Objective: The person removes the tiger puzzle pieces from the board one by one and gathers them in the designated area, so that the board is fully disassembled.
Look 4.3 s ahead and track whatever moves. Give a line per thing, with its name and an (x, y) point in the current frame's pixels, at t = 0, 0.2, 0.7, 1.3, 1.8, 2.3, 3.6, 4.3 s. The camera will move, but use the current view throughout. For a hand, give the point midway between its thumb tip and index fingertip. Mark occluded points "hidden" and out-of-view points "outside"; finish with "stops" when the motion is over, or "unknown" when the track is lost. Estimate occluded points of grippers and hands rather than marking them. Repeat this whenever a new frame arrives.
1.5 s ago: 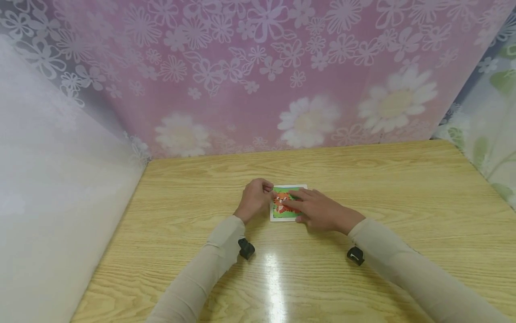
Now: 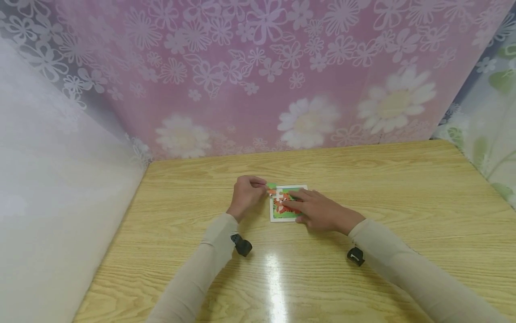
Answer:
green and orange corner puzzle piece: (271, 189) (264, 189) (247, 191) (236, 193) stops
left hand: (272, 186) (266, 186) (248, 188) (236, 190) (235, 191) (234, 192) (282, 202) (282, 203)

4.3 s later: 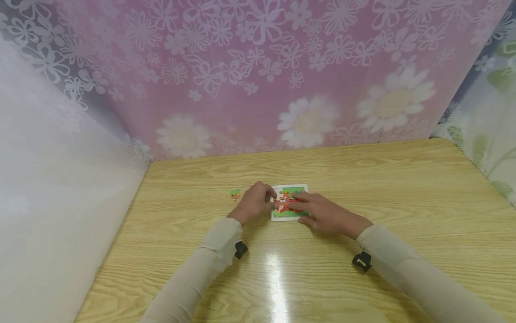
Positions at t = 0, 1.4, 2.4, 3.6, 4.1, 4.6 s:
tiger face puzzle piece: (281, 203) (280, 200) (270, 199) (238, 204) stops
left hand: (283, 203) (281, 197) (270, 193) (240, 198) (237, 201) (236, 202)

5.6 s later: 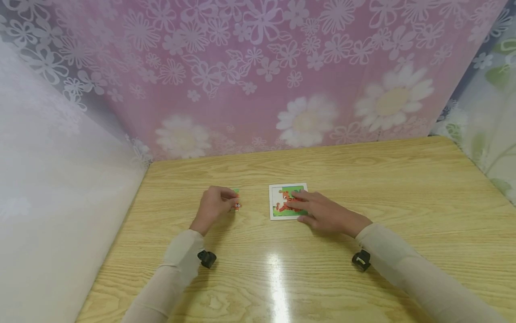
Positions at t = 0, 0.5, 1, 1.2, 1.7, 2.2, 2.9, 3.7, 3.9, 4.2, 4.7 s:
left hand: (244, 199) (266, 202) (281, 208) (283, 209) (282, 210) (282, 210) (282, 211) (282, 211) (282, 210) (281, 207) (279, 204)

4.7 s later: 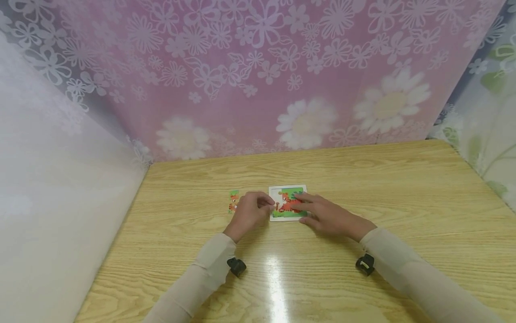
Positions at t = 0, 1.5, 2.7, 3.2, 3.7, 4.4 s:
tiger paws puzzle piece: (277, 210) (234, 221) stops
left hand: (279, 206) (236, 217) (245, 210) (275, 200) (285, 195) (288, 196)

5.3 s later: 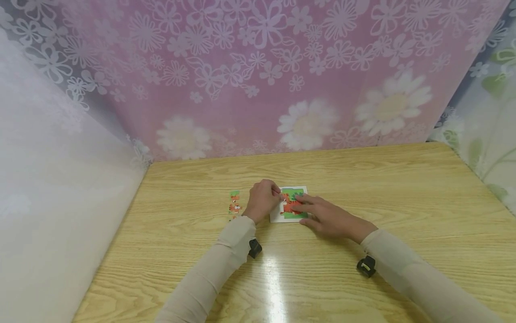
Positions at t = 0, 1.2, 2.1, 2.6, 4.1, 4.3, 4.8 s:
green edge puzzle piece with tiger ear: (289, 193) (277, 192) (253, 193) (250, 195) (248, 195) (248, 195) hidden
left hand: (288, 195) (275, 193) (252, 195) (249, 196) (247, 196) (247, 195) (271, 197)

